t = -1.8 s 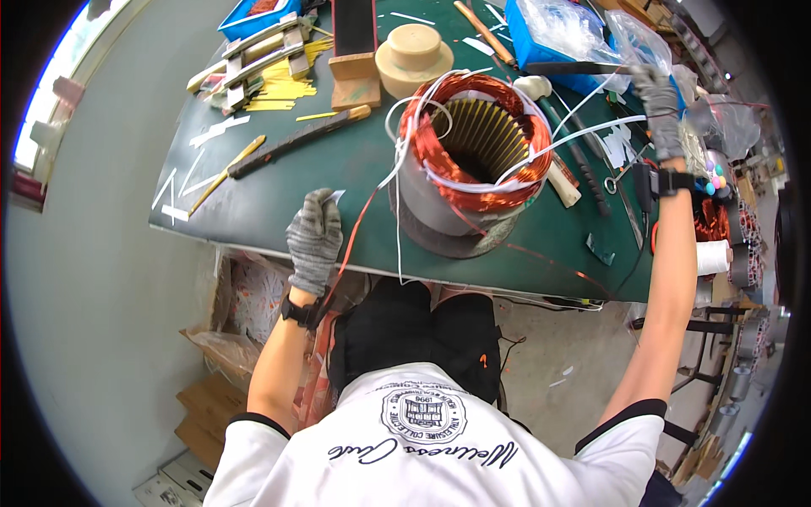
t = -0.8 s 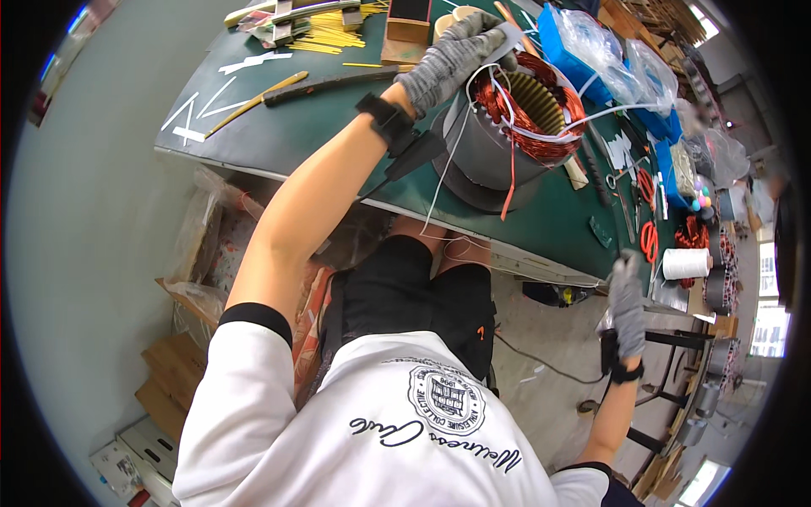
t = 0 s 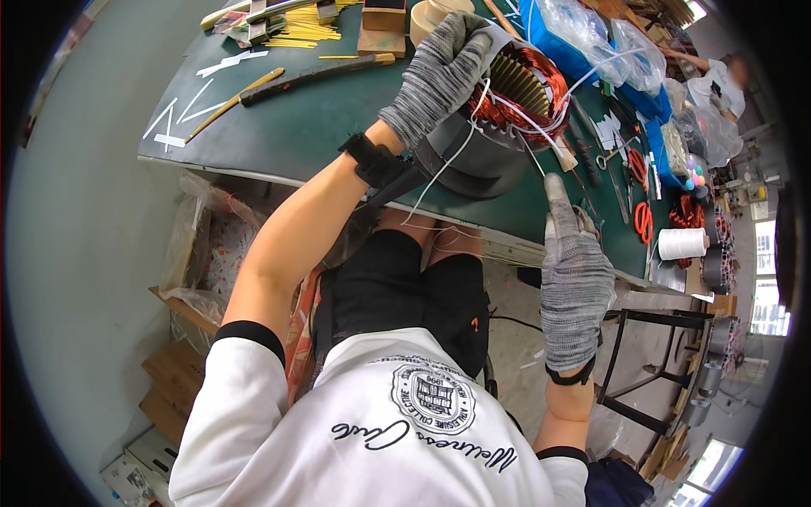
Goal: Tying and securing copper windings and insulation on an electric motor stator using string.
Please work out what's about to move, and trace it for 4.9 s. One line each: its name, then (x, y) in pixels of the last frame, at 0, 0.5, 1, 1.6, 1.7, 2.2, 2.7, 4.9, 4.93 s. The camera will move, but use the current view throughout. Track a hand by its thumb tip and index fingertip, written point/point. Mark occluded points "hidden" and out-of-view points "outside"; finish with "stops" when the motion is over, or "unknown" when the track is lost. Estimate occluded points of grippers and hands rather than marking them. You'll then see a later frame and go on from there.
black-handled flat blade tool: (545, 177) (562, 158) (545, 218) (520, 218) (512, 209) (557, 196) (578, 227) hidden hidden
white insulation paper piece: (495, 41) (499, 39) (513, 48) (528, 82) (529, 80) (527, 80) (537, 82) hidden hidden
left hand: (486, 40)/(493, 35) (489, 41)/(497, 33) (499, 43)/(501, 31) (519, 82)/(527, 64) (525, 85)/(530, 66) (531, 84)/(527, 59) (532, 82)/(525, 65) (481, 162)/(488, 148) (484, 165)/(490, 151)
right hand: (553, 233)/(555, 222) (575, 210)/(568, 168) (544, 229)/(542, 197) (529, 210)/(507, 197) (516, 203)/(500, 189) (571, 175)/(563, 179) (589, 232)/(581, 191) (573, 63)/(558, 40) (566, 61)/(549, 38)

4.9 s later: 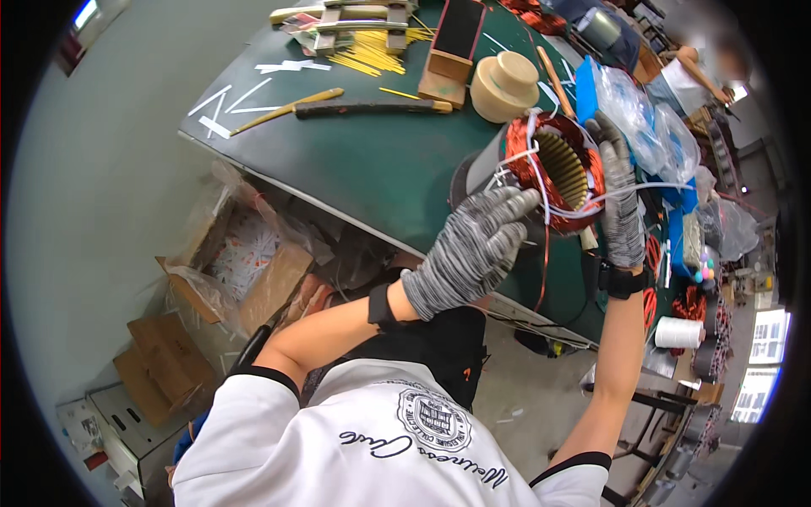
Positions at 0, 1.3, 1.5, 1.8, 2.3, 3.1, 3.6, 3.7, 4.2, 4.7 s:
motor stator with copper windings: (542, 174) (536, 174) (538, 177) (543, 178) (549, 180) (536, 174) (519, 171) (516, 167) (500, 165) (504, 164)
white insulation paper piece: hidden hidden hidden hidden (498, 174) (498, 141) (470, 105) (476, 111) hidden hidden
left hand: (512, 240)/(522, 230) (505, 231)/(509, 220) (513, 231)/(519, 215) (520, 217)/(528, 206) (496, 179)/(494, 173) (503, 137)/(496, 136) (482, 85)/(472, 91) (487, 90)/(476, 98) (465, 86)/(446, 82) (446, 103)/(471, 88)
right hand: (610, 151)/(599, 123) (602, 160)/(593, 139) (607, 159)/(595, 141) (609, 163)/(600, 142) (607, 160)/(598, 145) (593, 166)/(584, 155) (572, 108)/(568, 101) (561, 101)/(560, 96) (543, 107)/(539, 95) (543, 103)/(542, 104)

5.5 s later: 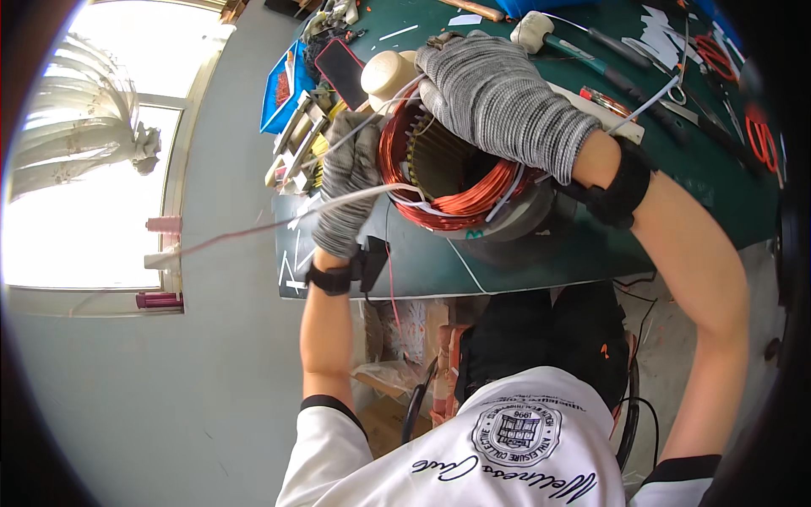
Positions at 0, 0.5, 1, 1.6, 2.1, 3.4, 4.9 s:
left hand: (359, 150)/(367, 120) (378, 148)/(379, 132) (379, 136)/(380, 118) (377, 146)/(375, 108) (378, 135)/(374, 123) (370, 139)/(369, 118) (359, 152)/(366, 120)
right hand: (433, 85)/(436, 74) (397, 86)/(412, 84) (419, 86)/(422, 83) (413, 101)/(407, 92) (421, 107)/(396, 96) (419, 122)/(398, 113) (423, 129)/(406, 124)

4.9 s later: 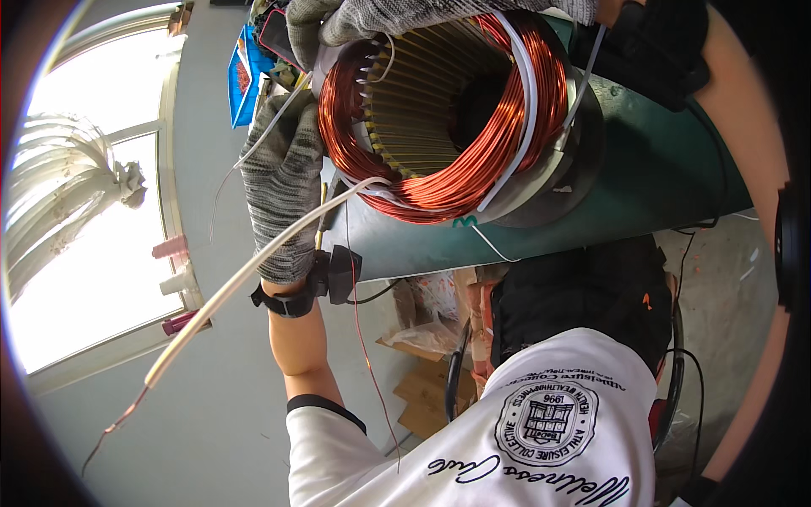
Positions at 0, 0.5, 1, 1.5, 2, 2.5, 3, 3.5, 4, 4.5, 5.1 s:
motor stator with copper windings: (450, 117) (450, 117) (453, 113) (448, 117) (448, 122) (437, 119) (397, 149) (448, 103) (444, 128) (437, 164) (437, 164)
white binding string: (492, 245) (492, 245) (492, 245) (492, 245) (492, 245) (492, 245) (492, 245) (492, 245) (592, 183) (682, 105) (622, 199)
left hand: (308, 132)/(305, 91) (318, 145)/(302, 97) (310, 105)/(303, 83) (307, 124)/(300, 96) (306, 112)/(296, 79) (326, 108)/(331, 82) (332, 143)/(345, 119) (366, 106)/(381, 57) (356, 170)/(353, 126) (400, 233)/(453, 229) (310, 280)/(383, 228)
right hand: (374, 81)/(354, 80) (370, 88)/(351, 87) (382, 78)/(365, 79) (391, 83)/(374, 84) (388, 87)/(375, 90) (344, 21)/(326, 23) outside (583, 87)/outside (634, 95)/(611, 63) (740, 194)/(742, 201) (460, 21)/(481, 18)

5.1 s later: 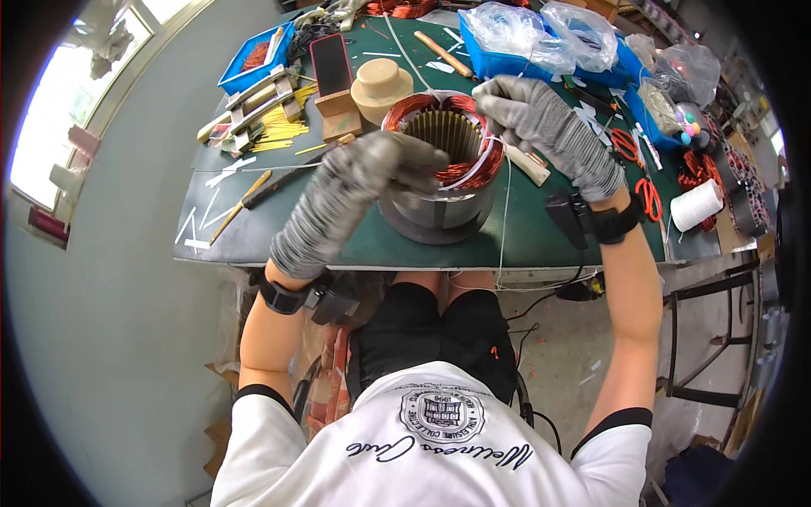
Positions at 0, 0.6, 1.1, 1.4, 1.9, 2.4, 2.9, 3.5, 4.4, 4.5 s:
white binding string: (506, 215) (506, 215) (506, 215) (506, 215) (506, 215) (477, 205) (468, 233) (468, 233) (441, 228) (445, 228)
left hand: (393, 149)/(418, 158) (472, 127)/(479, 116) (455, 180)/(445, 165) (465, 183)/(448, 166) (477, 191)/(451, 171) (425, 183)/(414, 148) (441, 187)/(448, 155) (433, 190)/(441, 173) (435, 187)/(452, 168) (434, 187)/(449, 167)
right hand: (477, 115)/(478, 119) outside (516, 58)/(497, 57) (484, 97)/(469, 101) (478, 144)/(483, 143) (469, 224)/(486, 212) (504, 200)/(498, 190) (482, 195)/(479, 190) (446, 249)/(427, 246) (454, 254)/(431, 255)

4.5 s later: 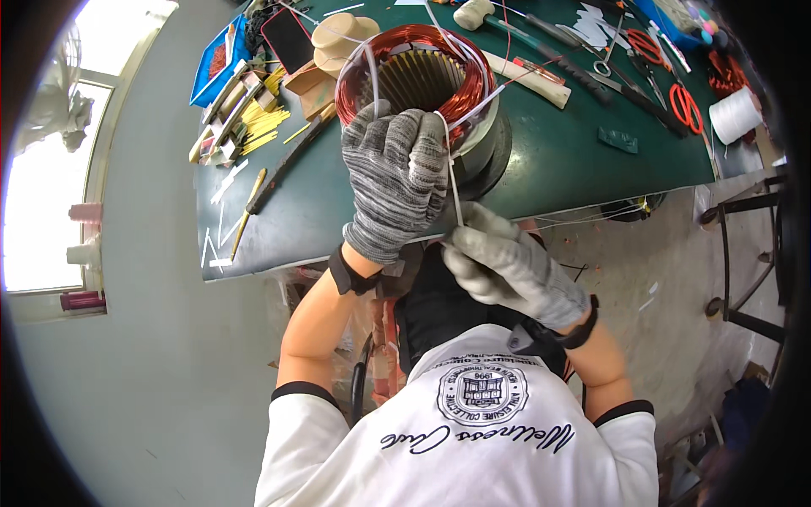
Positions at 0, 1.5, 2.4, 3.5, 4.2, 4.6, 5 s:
white binding string: (456, 196) (459, 201) (452, 150) (456, 118) (455, 173) stops
left hand: (434, 145)/(443, 118) (432, 155)/(428, 122) (432, 147)/(444, 127) (468, 159)/(460, 118) (458, 159)/(445, 138) (449, 154)/(434, 131) (448, 167)/(434, 145)
right hand: (472, 229)/(448, 229) (455, 155)/(442, 125) (466, 150)/(477, 144) (481, 112)/(493, 91) (614, 44)/(626, 35) (560, 26)/(560, 19) (556, 28)/(547, 12)

